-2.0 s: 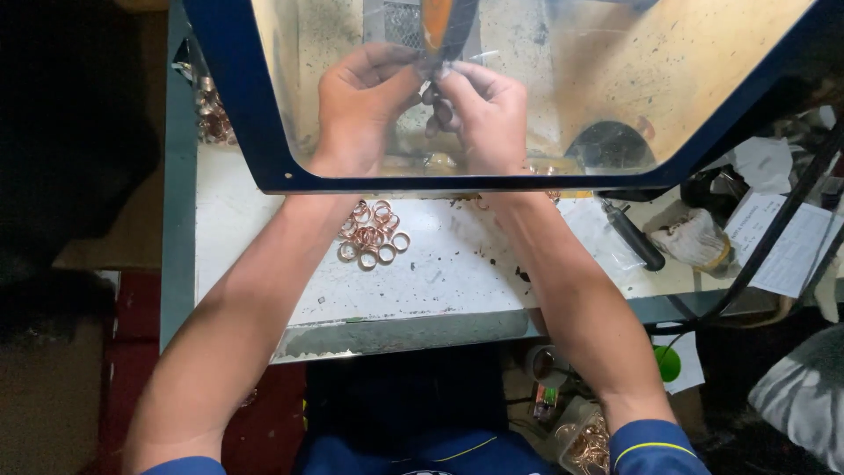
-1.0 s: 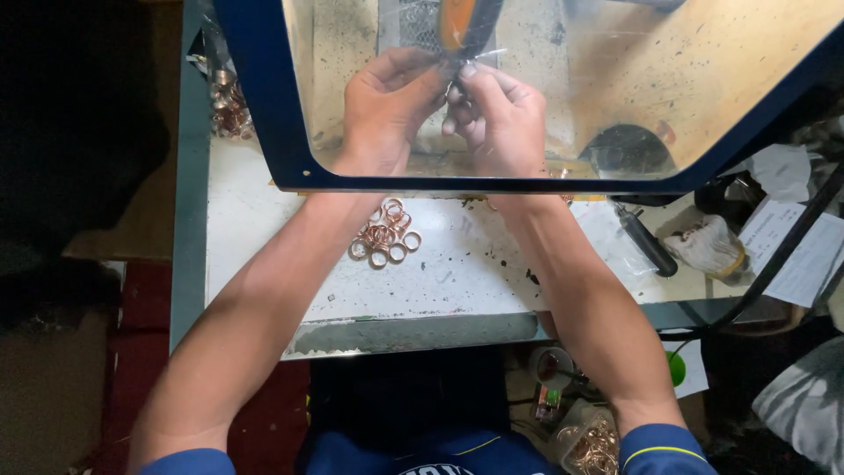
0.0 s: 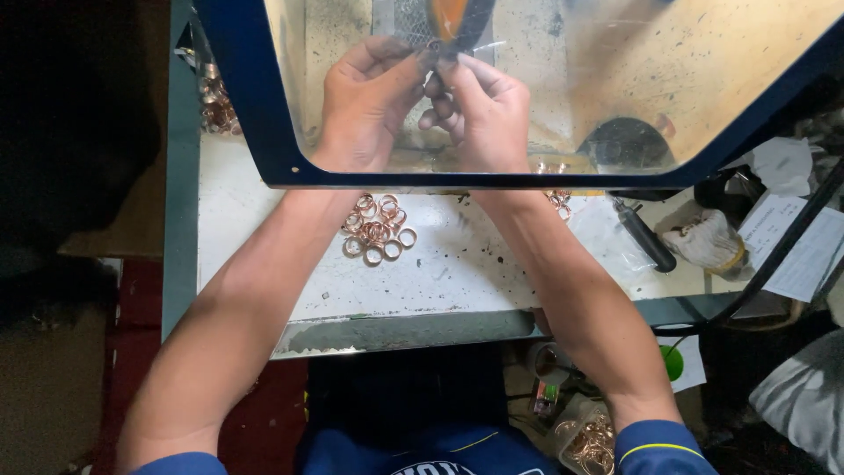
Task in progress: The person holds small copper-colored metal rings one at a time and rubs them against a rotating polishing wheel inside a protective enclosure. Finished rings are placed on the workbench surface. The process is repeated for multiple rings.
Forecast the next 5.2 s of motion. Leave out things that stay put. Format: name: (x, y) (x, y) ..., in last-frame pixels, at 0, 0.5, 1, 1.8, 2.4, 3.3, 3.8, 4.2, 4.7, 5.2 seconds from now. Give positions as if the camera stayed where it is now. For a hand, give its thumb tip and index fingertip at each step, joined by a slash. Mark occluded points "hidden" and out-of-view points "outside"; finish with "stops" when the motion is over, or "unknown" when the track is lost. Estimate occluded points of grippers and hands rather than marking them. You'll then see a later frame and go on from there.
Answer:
copper-colored metal ring: (435, 53) (441, 69) (434, 51) (447, 78) (446, 57) (441, 54) (449, 71) (446, 58) (454, 66) (446, 75)
left hand: (426, 60)/(408, 51) (424, 83)/(413, 56) (428, 60)/(422, 39) (432, 79)/(439, 61) (439, 54)/(444, 48) (432, 57)/(435, 44) (434, 85)/(429, 61) (437, 59)/(432, 49) (445, 79)/(438, 55) (437, 95)/(440, 47)
right hand: (441, 60)/(425, 72) (442, 88)/(427, 82) (439, 64)/(423, 68) (444, 91)/(453, 70) (451, 62)/(442, 59) (445, 57)/(434, 61) (450, 88)/(443, 65) (451, 64)/(439, 59) (456, 78)/(441, 69) (450, 93)/(446, 67)

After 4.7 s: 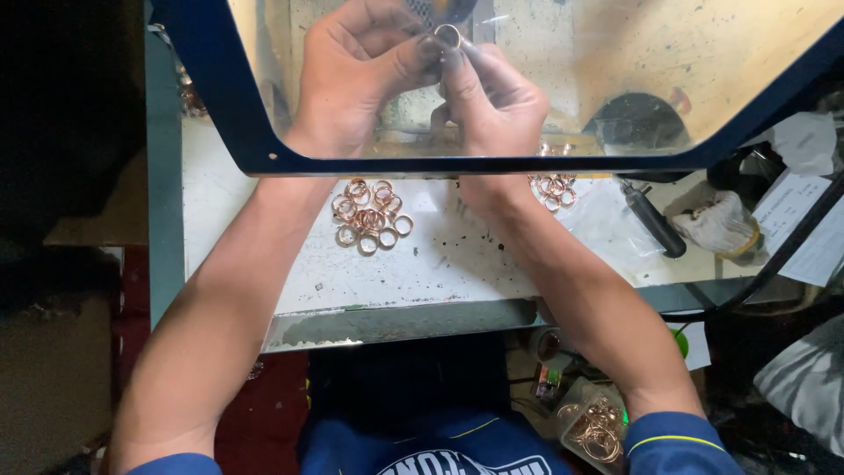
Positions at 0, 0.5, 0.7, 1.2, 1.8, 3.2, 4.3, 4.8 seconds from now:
copper-colored metal ring: (447, 37) (438, 46) (442, 60) (449, 69) (449, 34) (439, 66) (448, 39) (444, 48)
left hand: (437, 52)/(429, 25) (428, 70)/(430, 16) (410, 50)/(433, 35) (427, 72)/(439, 52) (427, 40)/(436, 28) (421, 78)/(432, 62) (428, 38)/(435, 30) (422, 24)/(402, 9)
right hand: (449, 51)/(434, 41) (442, 67)/(437, 38) (451, 77)/(443, 51) (457, 78)/(446, 64) (460, 54)/(444, 28) (438, 82)/(463, 37) (455, 50)/(434, 36) (453, 49)/(441, 52)

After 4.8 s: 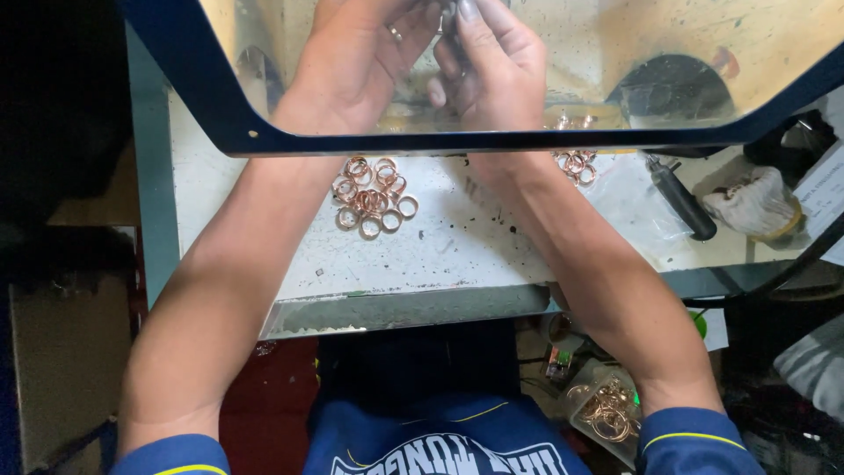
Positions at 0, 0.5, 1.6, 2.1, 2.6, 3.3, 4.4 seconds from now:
left hand: outside outside outside (429, 5)/outside outside (438, 41)/outside unknown
right hand: (460, 7)/(445, 11) (439, 15)/(425, 47) outside/(431, 20) (455, 9)/(433, 2) (438, 5)/(423, 1) (466, 27)/(459, 6) outside

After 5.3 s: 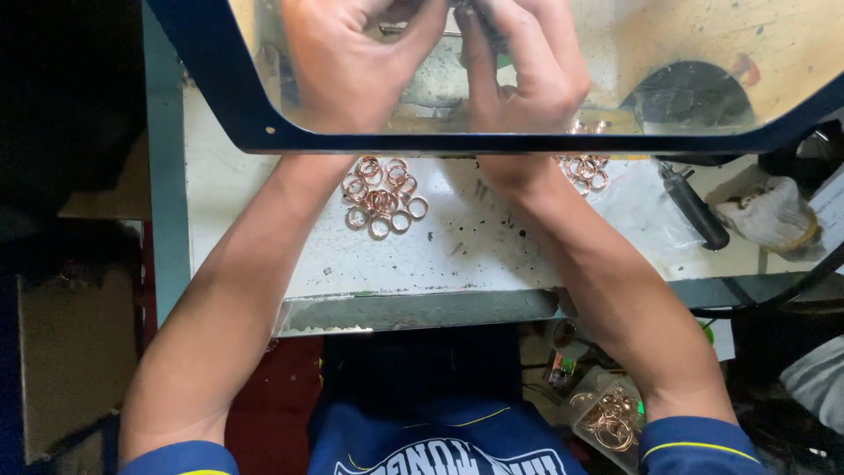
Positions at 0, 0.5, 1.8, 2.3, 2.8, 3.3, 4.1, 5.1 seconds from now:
green polishing compound bar: hidden hidden hidden (483, 51) (456, 34) (467, 36) hidden (476, 45)
right hand: (474, 11)/outside (479, 5)/outside outside (496, 68)/(476, 34) (443, 4)/(439, 0) outside (446, 35)/outside outside

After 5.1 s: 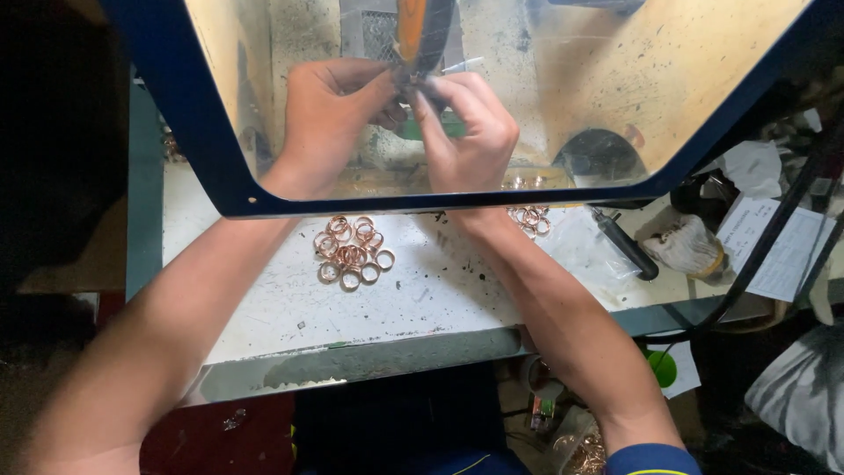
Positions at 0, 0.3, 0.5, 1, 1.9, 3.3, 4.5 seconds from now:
left hand: (408, 72)/(412, 73) (405, 72)/(411, 75) (404, 74)/(410, 83) (404, 69)/(409, 83) (414, 80)/(376, 74) (412, 77)/(377, 88) (407, 94)/(389, 71)
right hand: (413, 88)/(417, 77) (412, 84)/(416, 79) (417, 83)/(417, 81) (410, 80)/(411, 76) (420, 101)/(425, 90) (422, 89)/(425, 82) (431, 105)/(429, 96)

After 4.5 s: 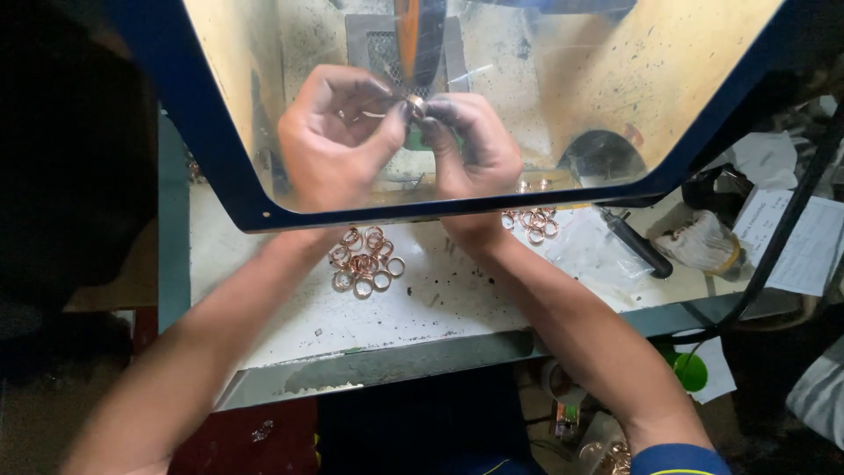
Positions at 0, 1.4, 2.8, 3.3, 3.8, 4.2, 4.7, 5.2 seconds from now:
left hand: (403, 111)/(384, 91) (412, 101)/(417, 114) (406, 98)/(416, 100) (405, 100)/(415, 101) (408, 113)/(407, 108) (415, 113)/(403, 97) (409, 91)/(370, 96) (402, 91)/(370, 101)
right hand: (426, 120)/(423, 111) (420, 109)/(423, 98) (413, 104)/(418, 96) (413, 102)/(415, 96) (420, 125)/(420, 113) (417, 128)/(426, 113) (410, 112)/(415, 102) (412, 106)/(418, 97)

